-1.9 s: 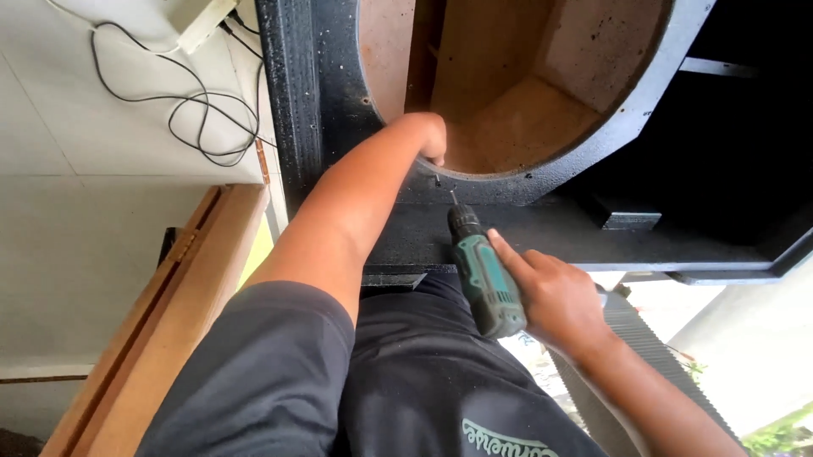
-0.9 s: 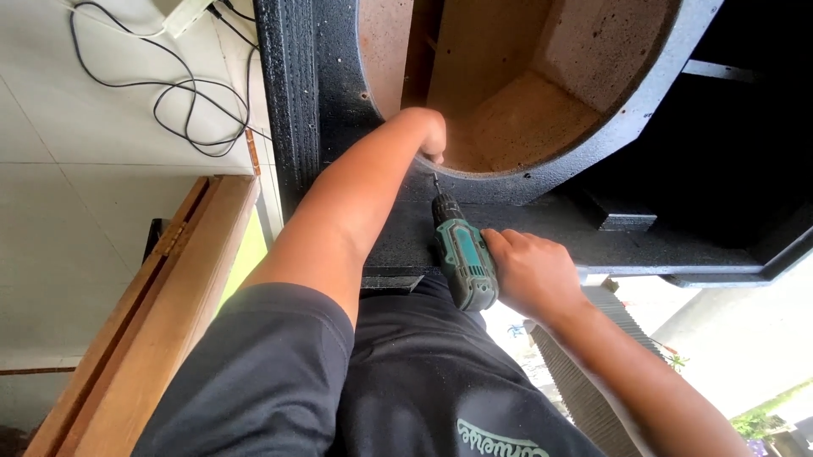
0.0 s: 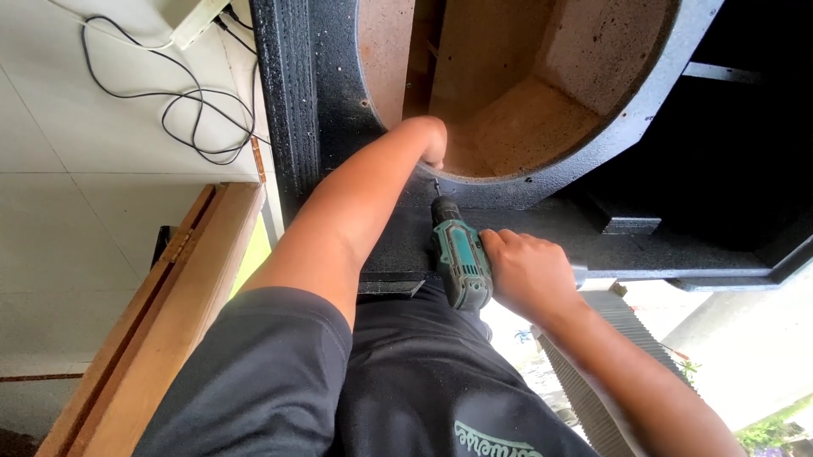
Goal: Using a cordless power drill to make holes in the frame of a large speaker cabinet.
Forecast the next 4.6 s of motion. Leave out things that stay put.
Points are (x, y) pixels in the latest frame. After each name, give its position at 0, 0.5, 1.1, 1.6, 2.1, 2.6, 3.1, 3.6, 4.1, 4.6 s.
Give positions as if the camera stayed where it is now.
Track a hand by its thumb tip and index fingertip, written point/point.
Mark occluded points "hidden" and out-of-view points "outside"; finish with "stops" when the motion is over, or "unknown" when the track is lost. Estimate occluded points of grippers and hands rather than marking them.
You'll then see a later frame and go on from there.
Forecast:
teal and black cordless drill: (461, 259) (463, 261) (459, 263) (448, 271) (452, 265) (450, 266) (457, 265) stops
left hand: (440, 167)/(428, 158) (440, 170)/(429, 159) (434, 173)/(424, 162) (417, 182)/(411, 180) (424, 179)/(428, 177) (405, 188)/(417, 179) (417, 186)/(427, 175) stops
right hand: (496, 259)/(491, 242) (499, 257)/(493, 246) (493, 262)/(488, 251) (479, 271)/(486, 260) (483, 265)/(491, 257) (484, 267)/(490, 259) (495, 264)/(493, 258) (497, 260)/(494, 258) stops

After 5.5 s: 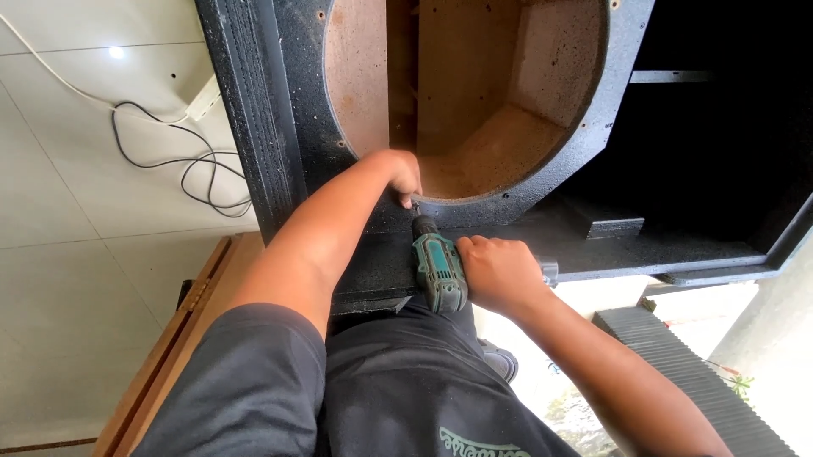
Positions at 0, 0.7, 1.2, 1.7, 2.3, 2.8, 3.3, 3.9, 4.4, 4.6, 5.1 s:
right hand: (474, 265)/(471, 261) (473, 266)/(470, 259) (471, 263)/(466, 257) (472, 262)/(469, 257) (472, 266)/(469, 257) (470, 265)/(468, 255) (473, 263)/(456, 221) (472, 258)/(467, 250) stops

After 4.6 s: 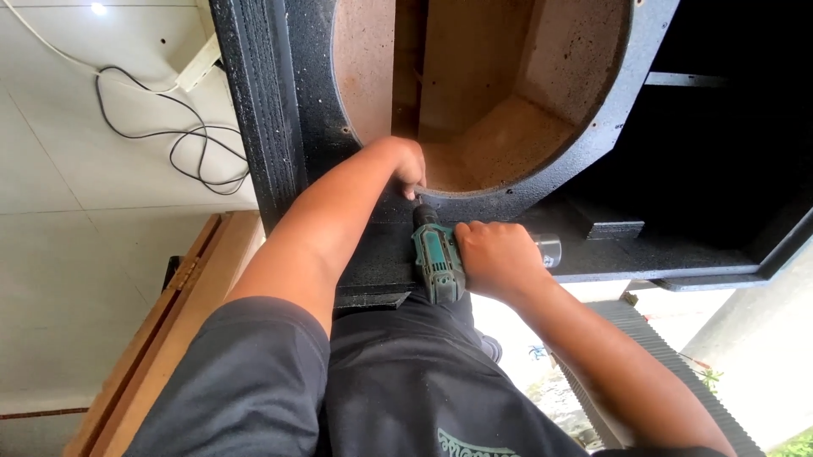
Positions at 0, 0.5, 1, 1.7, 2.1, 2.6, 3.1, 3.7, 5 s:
teal and black cordless drill: (438, 258) (435, 257) (431, 257) (441, 250) (449, 234) (444, 241) (437, 236) (426, 240) (433, 217)
left hand: (407, 199)/(419, 188) (406, 197)/(419, 186) (406, 196)/(418, 187) (411, 196)/(414, 180) (416, 189)/(413, 178) (413, 187)/(411, 179) (411, 193)/(417, 185) (394, 200)/(408, 197) (401, 179)/(421, 166)
right hand: (476, 251)/(473, 248) (472, 248)/(471, 246) (467, 237)/(465, 237) (473, 261)/(463, 233) (480, 216)/(467, 205) (472, 217)/(472, 212) (469, 246)/(464, 231) (459, 250)/(437, 210) (460, 229)/(465, 218)

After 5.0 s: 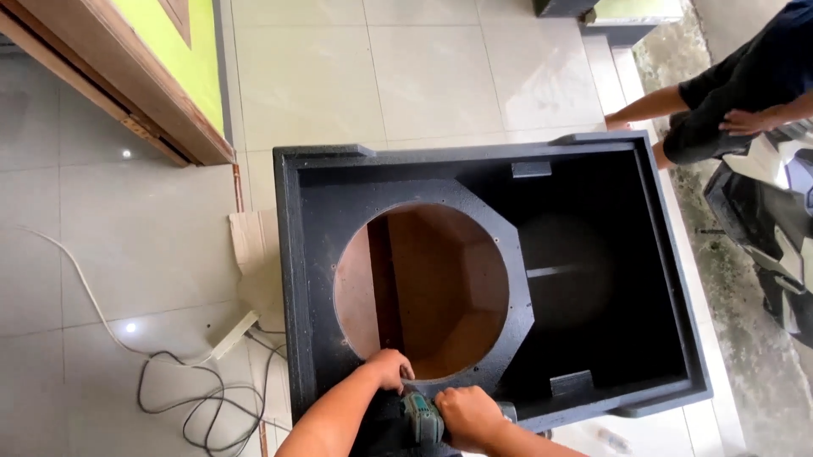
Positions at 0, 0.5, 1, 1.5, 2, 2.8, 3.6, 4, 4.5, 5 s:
teal and black cordless drill: (423, 418) (434, 437) (435, 434) (437, 436) (435, 441) (441, 445) (433, 443) stops
left hand: (396, 395)/(410, 380) (413, 407)/(417, 398) (410, 406)/(420, 395) (409, 410)/(416, 397) (405, 405)/(419, 390) (413, 394)/(412, 388) stops
right hand: (448, 423)/(449, 412) (460, 445)/(459, 430) (459, 437)/(459, 427) (459, 434)/(460, 429) (464, 435)/(437, 397) (462, 438)/(462, 431) (453, 430)/(457, 430) stops

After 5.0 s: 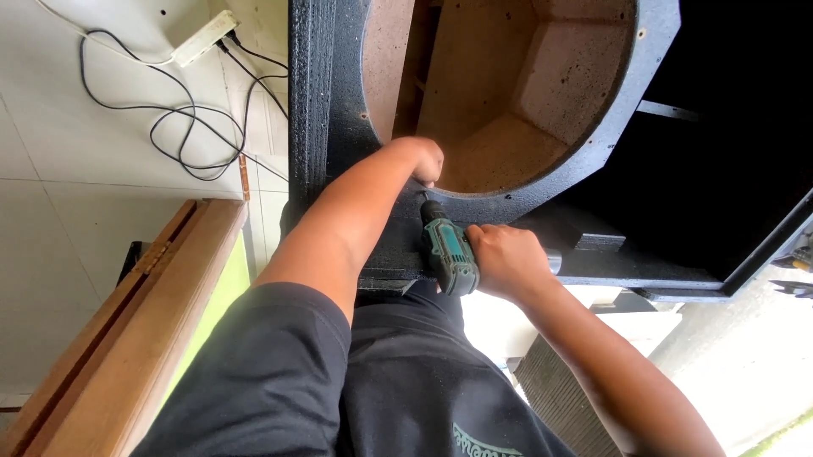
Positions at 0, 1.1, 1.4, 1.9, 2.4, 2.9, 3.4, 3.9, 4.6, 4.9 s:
teal and black cordless drill: (448, 251) (443, 249) (440, 250) (443, 245) (438, 234) (436, 239) (437, 248) (441, 250) stops
right hand: (474, 256)/(476, 251) (474, 241)/(477, 244) (471, 232)/(475, 234) (465, 216)/(475, 221) (465, 233)/(468, 233) (463, 250)/(453, 212) (471, 242)/(468, 235) (470, 223)/(470, 227) (473, 234)/(474, 234) (473, 233)/(474, 230)

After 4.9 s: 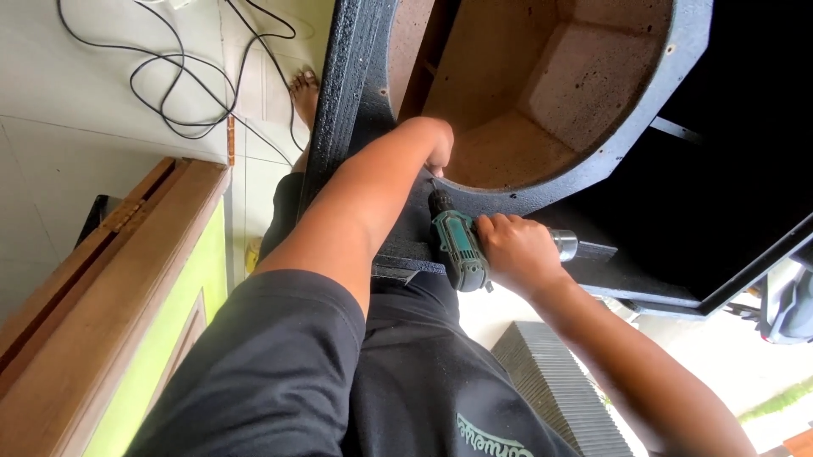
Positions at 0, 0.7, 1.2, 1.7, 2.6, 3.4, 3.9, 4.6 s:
teal and black cordless drill: (459, 246) (459, 239) (456, 238) (454, 245) (453, 245) (446, 236) (436, 236) (446, 241)
right hand: (490, 234)/(489, 231) (488, 239)/(487, 235) (489, 245)/(472, 188) (491, 237)/(487, 233) (481, 217)/(480, 216) (475, 245)/(474, 240) (469, 248)/(469, 235) (481, 245)/(480, 238)

